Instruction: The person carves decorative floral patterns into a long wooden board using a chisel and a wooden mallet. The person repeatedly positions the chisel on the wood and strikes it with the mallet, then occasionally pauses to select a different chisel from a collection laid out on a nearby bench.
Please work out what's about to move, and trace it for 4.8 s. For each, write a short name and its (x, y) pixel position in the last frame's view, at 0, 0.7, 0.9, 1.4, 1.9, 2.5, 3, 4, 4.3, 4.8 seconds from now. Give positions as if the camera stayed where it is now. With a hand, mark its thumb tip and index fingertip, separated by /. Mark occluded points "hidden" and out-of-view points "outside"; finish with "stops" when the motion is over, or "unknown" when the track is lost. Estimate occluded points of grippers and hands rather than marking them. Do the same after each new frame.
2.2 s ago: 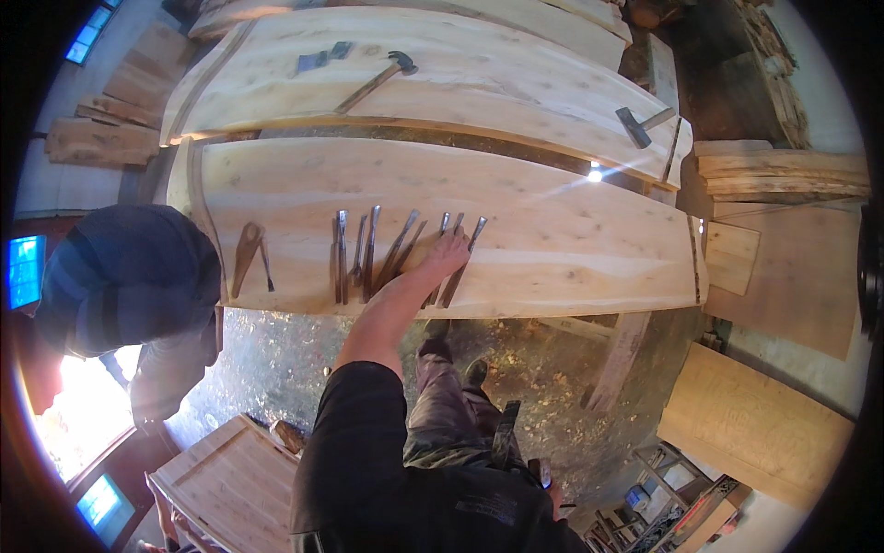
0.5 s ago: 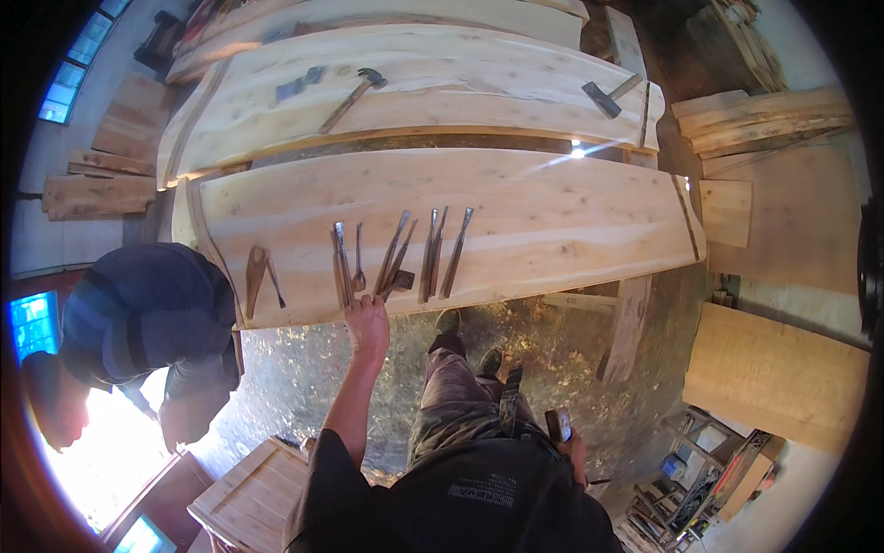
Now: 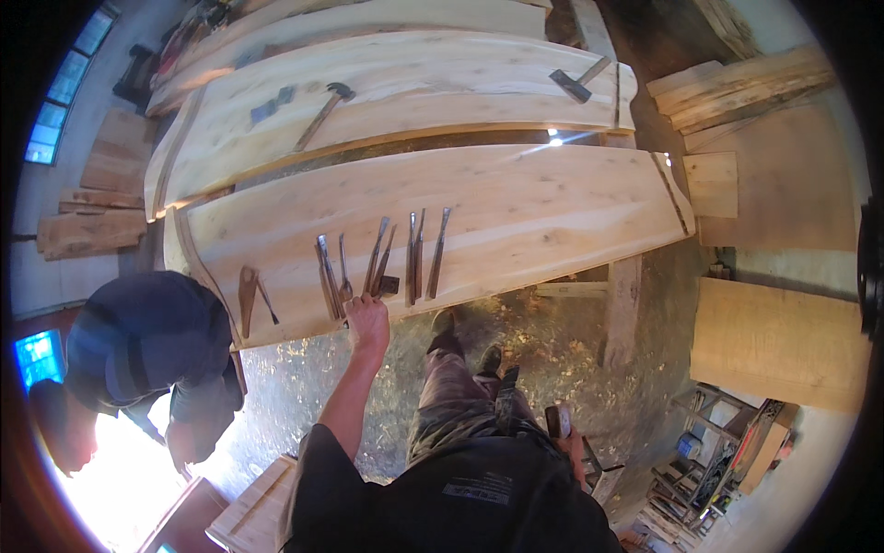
wood-handled carving chisel: (374, 257) (379, 273) (473, 309) (661, 383) (691, 467) (671, 520) outside outside outside outside
wooden mallet: (559, 426) (538, 406) (539, 419) (524, 471) (455, 483) (502, 514) (485, 519) (493, 469) (495, 475) (492, 480)
left hand: (372, 306)/(371, 304) (385, 290)/(398, 272) (498, 325)/(506, 316) (673, 424)/(675, 411) (689, 490)/(686, 487) (675, 529)/(672, 529) outside outside stops
right hand: (549, 437)/(563, 423) (530, 419)/(537, 412) (531, 430)/(532, 428) (522, 471)/(515, 469) (463, 479)/(459, 478) (512, 509)/(496, 510) (498, 516)/(481, 513) (499, 471)/(487, 465) (505, 476)/(492, 469) (502, 482)/(489, 474)

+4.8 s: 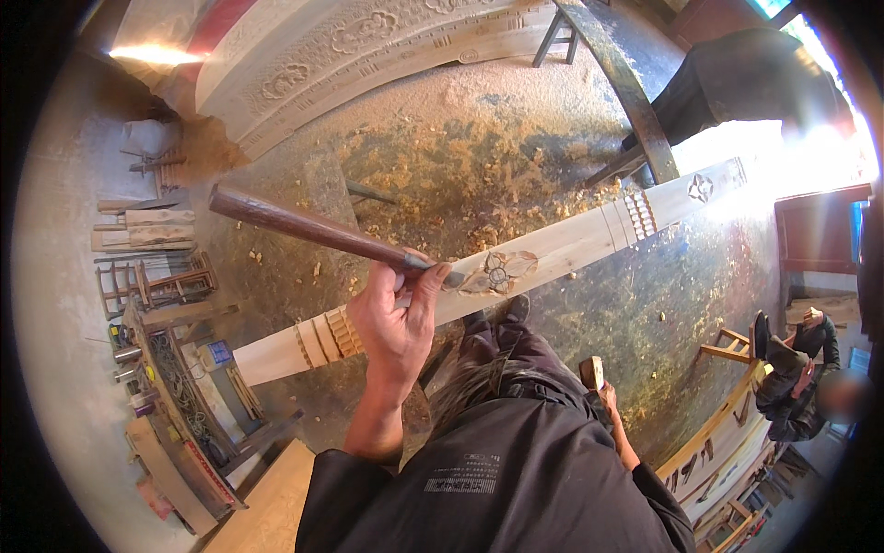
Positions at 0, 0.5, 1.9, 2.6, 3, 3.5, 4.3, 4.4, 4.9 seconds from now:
wood-handled carving chisel: (338, 238) (343, 235) (414, 274) (406, 258) (402, 258) (409, 258) (384, 259) (378, 262) (366, 258)
wooden mallet: (594, 377) (595, 376) (525, 261) (590, 233) (677, 137) (634, 191) (513, 335) (533, 268) (555, 226)
left hand: (439, 266)/(421, 262) (447, 266)/(427, 263) (457, 274)/(445, 272) (455, 270)/(438, 269) (457, 271)/(444, 270) (458, 271)/(451, 269) (452, 271)/(438, 268) stops
right hand: (589, 388)/(597, 381) (586, 388)/(597, 378) (580, 197)/(540, 97) (613, 195)/(643, 90) (655, 185)/(750, 25) (669, 140)/(734, 20) (583, 182)/(622, 52) (592, 189)/(606, 77) (592, 208)/(582, 48)

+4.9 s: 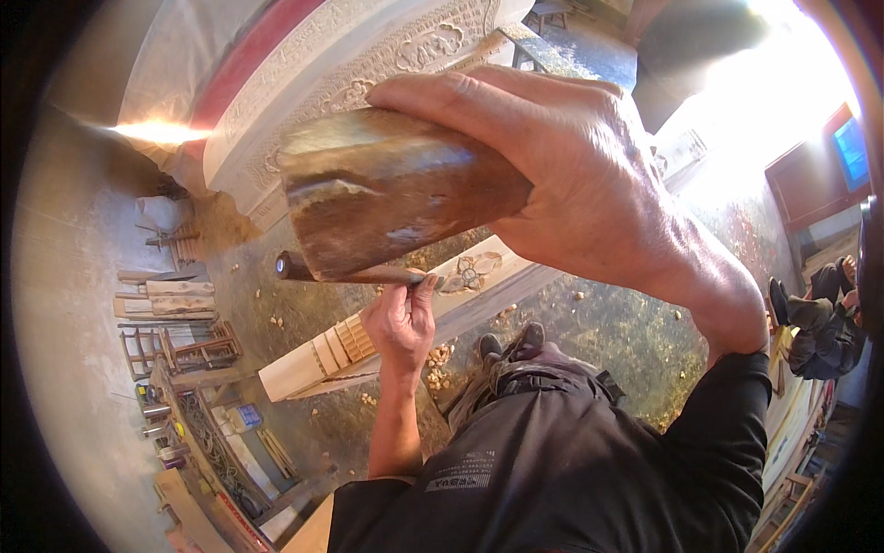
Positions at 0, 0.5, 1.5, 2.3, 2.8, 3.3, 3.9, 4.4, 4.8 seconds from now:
wood-handled carving chisel: (362, 274) (376, 275) (380, 280) (381, 271) (331, 263) (362, 227) (368, 217) (402, 195) (415, 196)
wooden mallet: (428, 182) (415, 191) (377, 234) (393, 204) (595, 160) (653, 231) (669, 258) (674, 269) (667, 266)
left hand: (433, 274)/(421, 277) (432, 275)/(420, 277) (435, 278)/(423, 276) (434, 275)/(423, 272) (414, 268)/(406, 271) (433, 275)/(416, 277) (438, 275)/(422, 274) (441, 269)/(425, 258) (449, 275)/(430, 260)
right hand: (469, 175)/(394, 94) (470, 169)/(402, 111) (406, 171)/(394, 147) (388, 146)/(378, 123) (575, 195)/(587, 147) (628, 247)/(635, 230) (646, 269)/(654, 256) (651, 286)/(658, 268) (643, 283)/(651, 267)

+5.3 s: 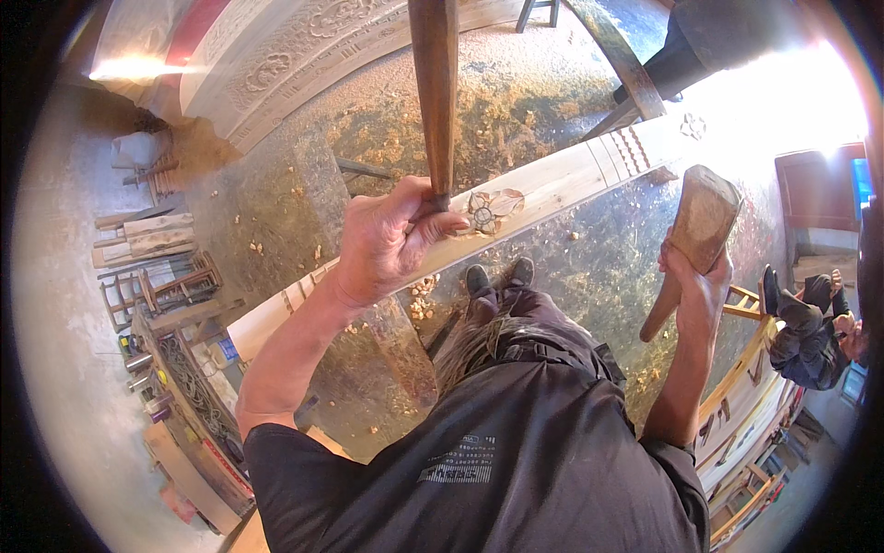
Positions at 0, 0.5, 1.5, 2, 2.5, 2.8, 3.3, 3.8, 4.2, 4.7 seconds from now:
wood-handled carving chisel: (438, 118) (446, 116) (443, 112) (461, 121) (470, 122) (490, 114) (473, 134) (301, 176) (329, 170) (353, 128)
wooden mallet: (698, 235) (693, 224) (711, 83) (741, 82) (674, 2) (784, 76) (591, 12) (658, 150) (719, 166) (745, 230)
left hand: (452, 211)/(439, 199) (454, 213)/(442, 203) (457, 211)/(443, 199) (465, 223)/(454, 203) (467, 222)/(461, 196) (467, 217)/(459, 194) (466, 221)/(457, 207) (397, 213)/(376, 204) (434, 216)/(413, 207) (438, 212)/(421, 202)
right hand: (670, 246)/(679, 234) (662, 239)/(674, 222) (662, 108)/(683, 85) (665, 88)/(719, 45) (651, 40)/outside outside (635, 31)/outside (631, 173)/(641, 153) (681, 191)/(691, 163) (704, 247)/(722, 220)

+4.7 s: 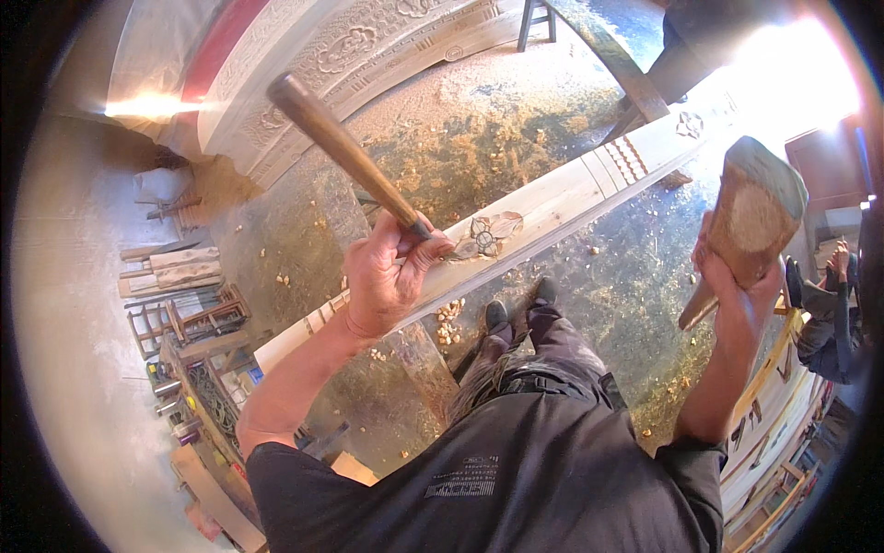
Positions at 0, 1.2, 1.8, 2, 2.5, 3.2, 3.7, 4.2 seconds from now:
wood-handled carving chisel: (359, 166) (394, 150) (399, 155) (414, 159) (458, 176) (453, 177) (451, 172) (330, 161)
wooden mallet: (746, 225) (731, 277) (728, 266) (724, 264) (732, 115) (556, 60) (720, 63) (705, 179)
left hand: (443, 239)/(427, 230) (458, 241)/(441, 227) (455, 243)/(448, 231) (463, 250)/(449, 237) (466, 249)/(453, 240) (470, 247)/(453, 238) (473, 248)/(457, 239) (420, 215)/(408, 209)
right hand: (705, 249)/(722, 218) (686, 298)/(709, 272) (683, 290)/(704, 264) (679, 286)/(702, 259) (696, 174)/(741, 113) (635, 54)/outside (628, 35)/outside (666, 213)/(678, 196)

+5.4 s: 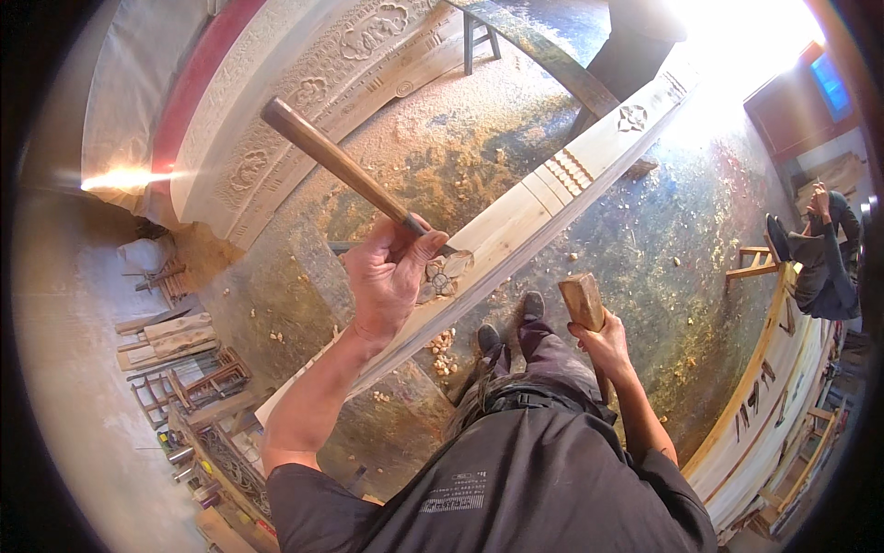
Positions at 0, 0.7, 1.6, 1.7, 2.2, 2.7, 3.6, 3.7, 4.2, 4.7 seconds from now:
wood-handled carving chisel: (362, 181) (359, 215) (385, 235) (380, 233) (394, 213) (394, 197) (421, 196) (424, 200) (475, 210) (505, 211)
wooden mallet: (586, 312) (575, 313) (577, 311) (576, 308) (633, 251) (630, 255) (682, 307) (676, 304) (642, 263) (781, 155)
left hand: (438, 238)/(429, 228) (446, 240)/(439, 230) (462, 253)/(462, 246) (460, 251)/(460, 244) (457, 246)/(458, 238) (450, 240)/(452, 231) (460, 243)/(464, 235) (460, 244)/(464, 237) (468, 252)/(473, 240) (478, 252)/(468, 241)
right hand: (574, 327)/(581, 320) (565, 329)/(572, 320) (566, 328)/(573, 318) (566, 324)/(574, 315) (609, 268)/(627, 247) (601, 276)/(657, 220) (641, 320)/(701, 282) (639, 320)/(702, 276) (611, 283)/(678, 210) (644, 188)/(727, 108)

